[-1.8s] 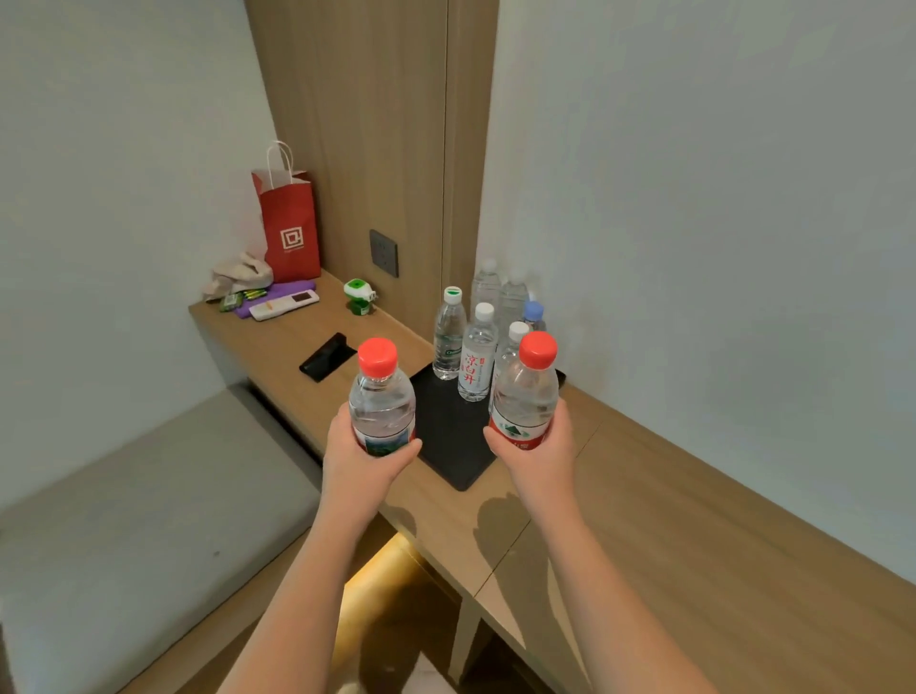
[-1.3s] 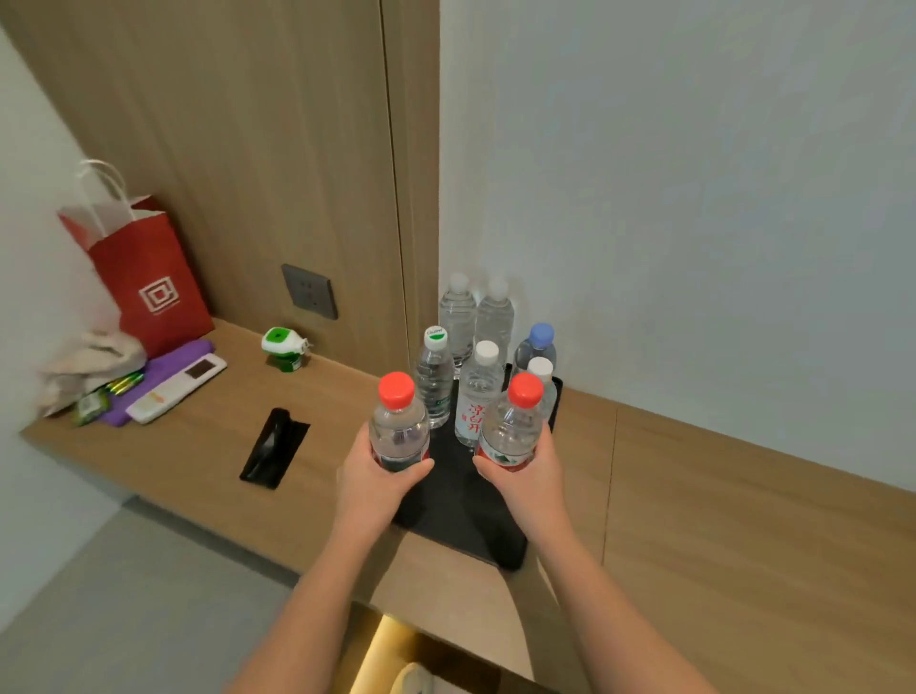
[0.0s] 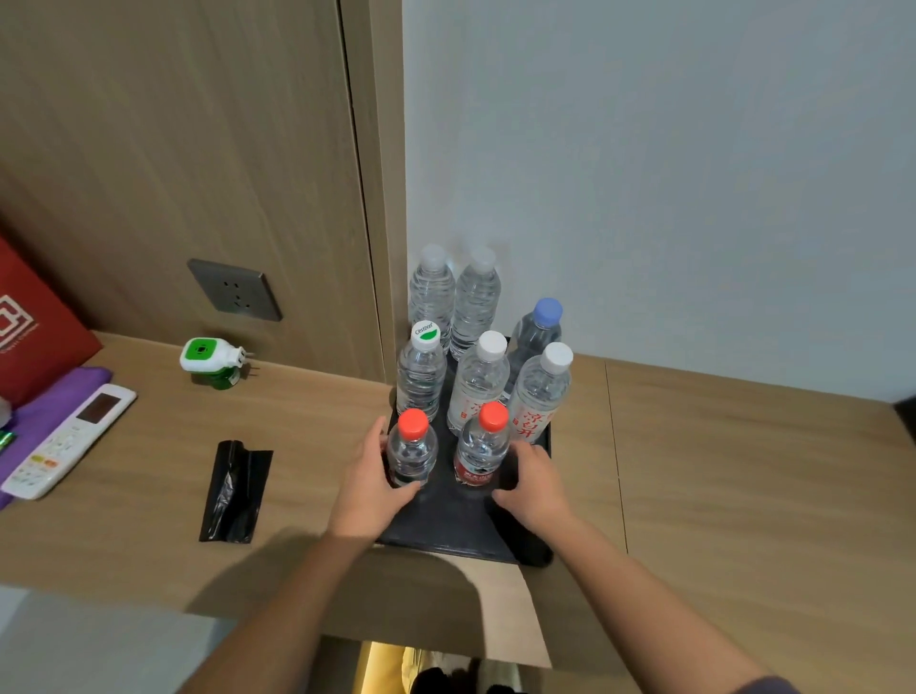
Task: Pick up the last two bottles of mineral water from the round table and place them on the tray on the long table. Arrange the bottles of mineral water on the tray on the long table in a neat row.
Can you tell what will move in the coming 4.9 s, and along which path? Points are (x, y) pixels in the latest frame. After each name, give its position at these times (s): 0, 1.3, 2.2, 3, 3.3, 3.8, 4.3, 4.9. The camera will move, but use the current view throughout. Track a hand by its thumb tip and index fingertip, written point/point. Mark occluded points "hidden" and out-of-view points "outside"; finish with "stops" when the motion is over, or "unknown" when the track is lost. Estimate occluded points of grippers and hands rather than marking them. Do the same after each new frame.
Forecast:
blue-capped water bottle: (534, 336) (530, 333) (516, 312) (516, 322) (516, 322) (515, 318) stops
clear ribbed bottle with translucent cap: (431, 291) (431, 291) (431, 291) (443, 310) (443, 304) (445, 299) (450, 296) (438, 255)
left hand: (420, 487)/(389, 419) (450, 342)/(446, 335) (456, 348)/(449, 335) (429, 259)/(433, 245) (428, 255)/(435, 239) (429, 266)/(438, 240) (431, 267)/(442, 238) (471, 298)/(481, 248)
right hand: (492, 493)/(504, 446) (531, 313)/(538, 299) (517, 280)/(532, 267) (472, 275)/(477, 250) (475, 274)/(480, 252) (514, 294)/(526, 279) (515, 287)/(525, 277) (514, 283)/(522, 272)

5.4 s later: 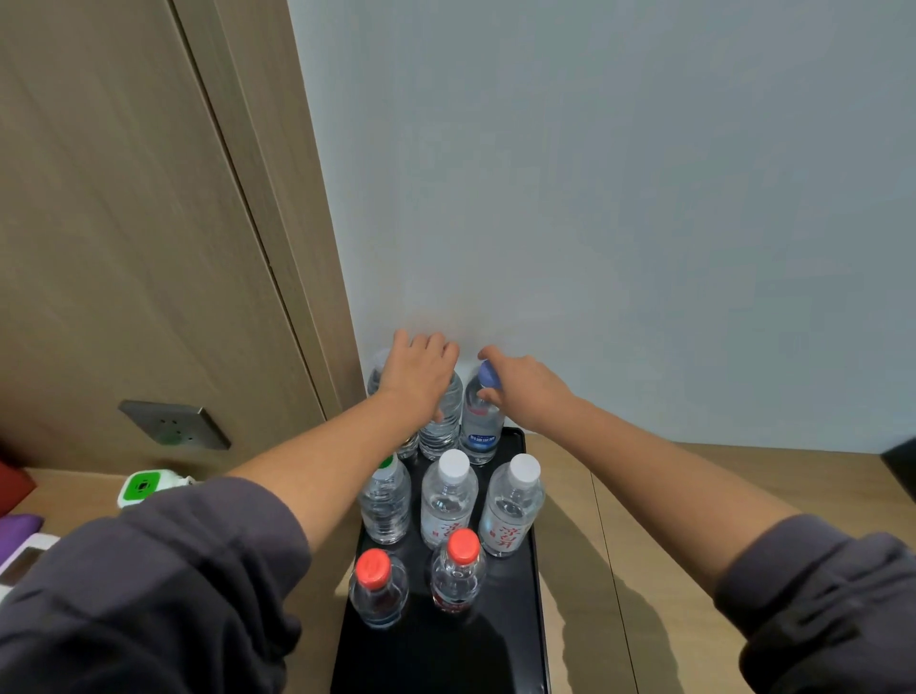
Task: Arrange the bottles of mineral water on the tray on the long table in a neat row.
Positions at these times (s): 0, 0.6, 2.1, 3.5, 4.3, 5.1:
blue-capped water bottle: (482, 412) (485, 390) stops
water bottle with green-and-white cap: (385, 499) (383, 500) (384, 463) (384, 469) (380, 451) (385, 437)
white-capped water bottle with red lettering: (448, 497) (445, 503) (432, 457) (434, 452) stops
white-capped water bottle with red lettering: (511, 505) (511, 505) (511, 505) (482, 468) (485, 454) (487, 449)
clear ribbed bottle with translucent cap: (441, 414) (434, 388) stops
left hand: (441, 411)/(441, 345) (403, 463)/(401, 428) (376, 413)/(393, 389) (386, 423)/(397, 404) (378, 484)/(378, 465) (421, 512)/(445, 497)
right hand: (484, 388)/(484, 356) (430, 457)/(440, 432) (429, 412)/(438, 399) (480, 434)/(490, 416) (483, 485)/(509, 440) (467, 491)/(487, 467)

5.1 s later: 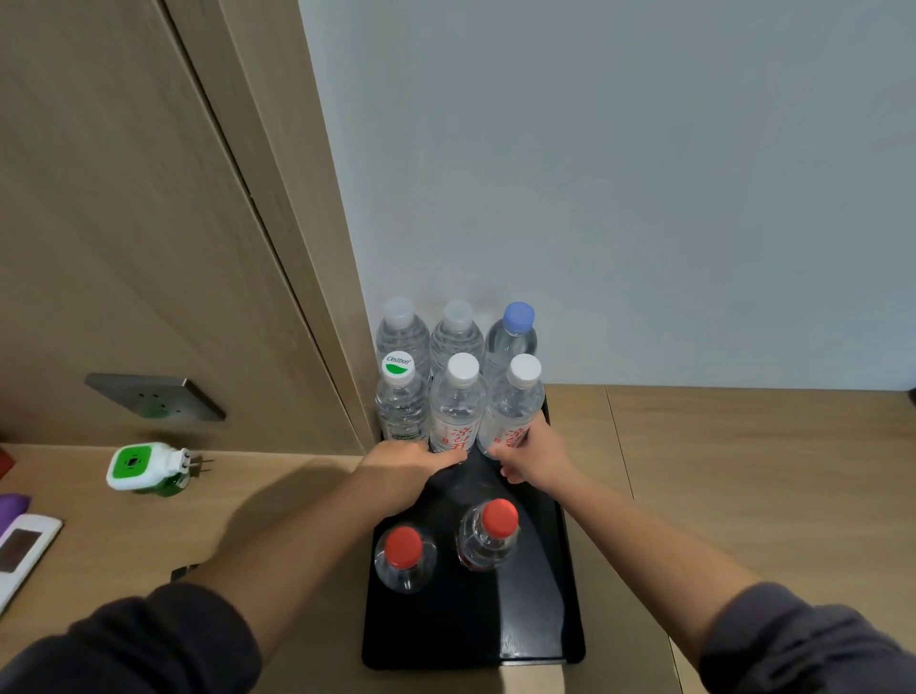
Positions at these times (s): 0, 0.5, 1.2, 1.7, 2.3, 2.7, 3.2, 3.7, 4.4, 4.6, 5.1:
small red-capped water bottle: (405, 558) (405, 558) (406, 559) (408, 555) (404, 555) (403, 547) (401, 508) (402, 485) (402, 461) stops
small red-capped water bottle: (488, 535) (488, 535) (489, 533) (488, 541) (490, 554) (490, 554) (475, 515) (454, 478) (459, 462) stops
left hand: (442, 473)/(465, 455) (416, 472)/(463, 444) (375, 553)/(400, 525) (398, 572)/(416, 502) (411, 538)/(415, 491) (401, 516)/(417, 503) (393, 484)/(407, 463) (400, 468)/(418, 428) (421, 493)/(390, 464) stops
right hand: (489, 450)/(508, 423) (489, 451)/(511, 427) (512, 544)/(499, 499) (493, 565)/(489, 495) (491, 542)/(493, 512) (488, 541)/(491, 514) (478, 506)/(475, 475) (457, 468)/(457, 441) (439, 505)/(461, 473) stops

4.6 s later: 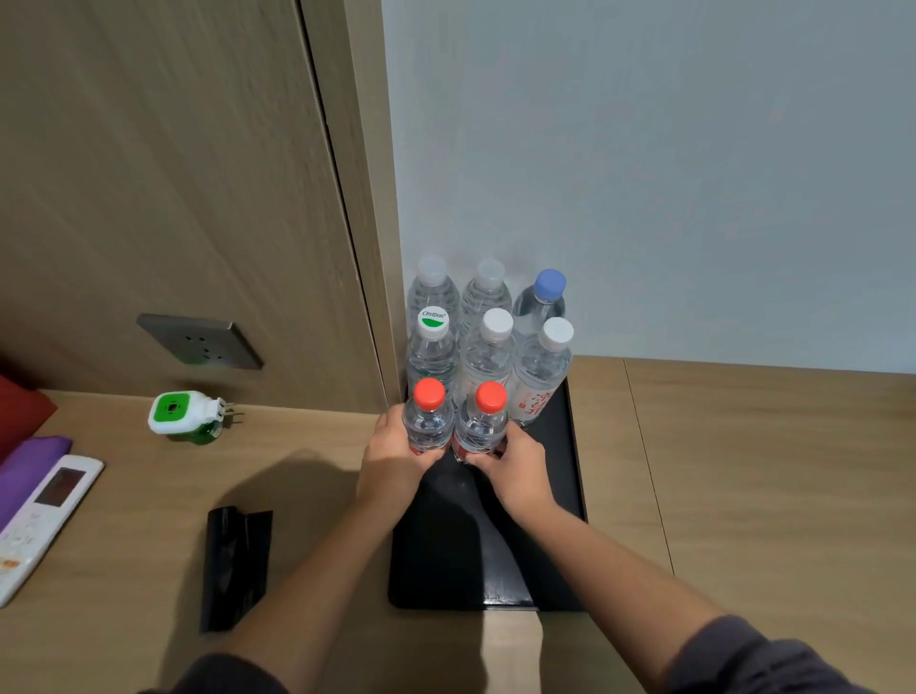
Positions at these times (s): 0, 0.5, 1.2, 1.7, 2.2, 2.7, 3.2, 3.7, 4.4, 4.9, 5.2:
white-capped water bottle with red lettering: (540, 371) (540, 371) (538, 373) (529, 363) (525, 364) (522, 364) (522, 366) (522, 366) (531, 363) (537, 370) (546, 389)
left hand: (446, 444)/(419, 418) (445, 449)/(416, 418) (498, 454)/(405, 449) (498, 447)/(401, 448) (503, 449)/(404, 445) (472, 477)/(402, 452) (402, 487)/(401, 492) (402, 484)/(400, 489) (504, 449)/(408, 449) (504, 448)/(404, 450) (470, 471)/(363, 445)
right hand: (464, 458)/(477, 433) (464, 462)/(479, 433) (518, 424)/(546, 361) (507, 416)/(525, 359) (507, 423)/(527, 359) (518, 424)/(525, 364) (570, 419)/(564, 397) (571, 418)/(566, 397) (511, 421)/(522, 362) (510, 427)/(525, 363) (535, 431)/(564, 345)

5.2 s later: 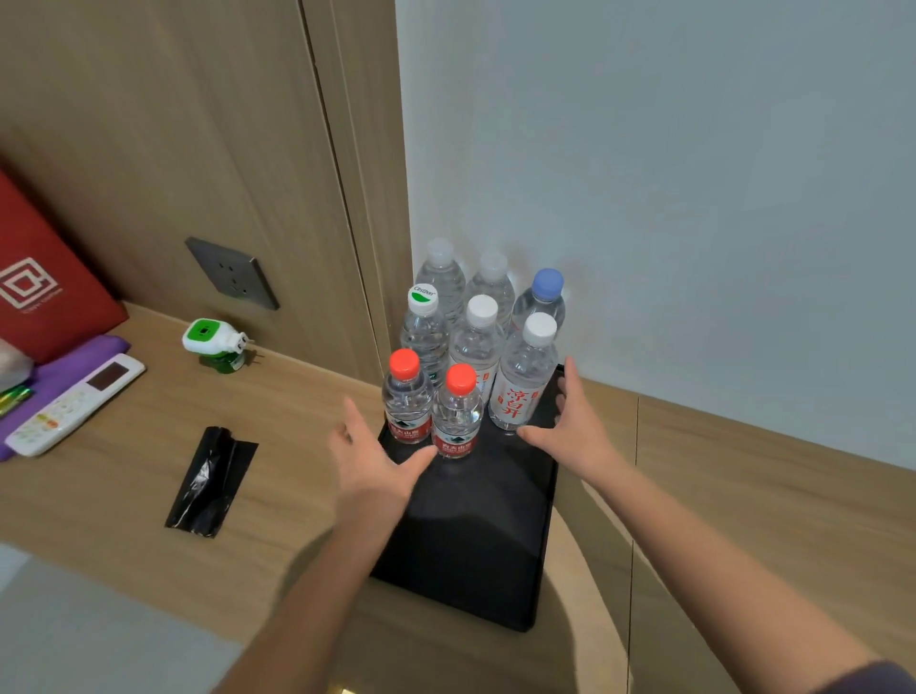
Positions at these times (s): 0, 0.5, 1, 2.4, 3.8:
left hand: (432, 449)/(341, 397) (418, 325)/(438, 278) (419, 292)/(435, 290) (408, 374)/(416, 345) (404, 390)/(417, 350)
right hand: (510, 431)/(562, 357) (519, 338)/(521, 276) (471, 325)/(479, 301) (541, 346)/(545, 309) (462, 394)/(466, 372)

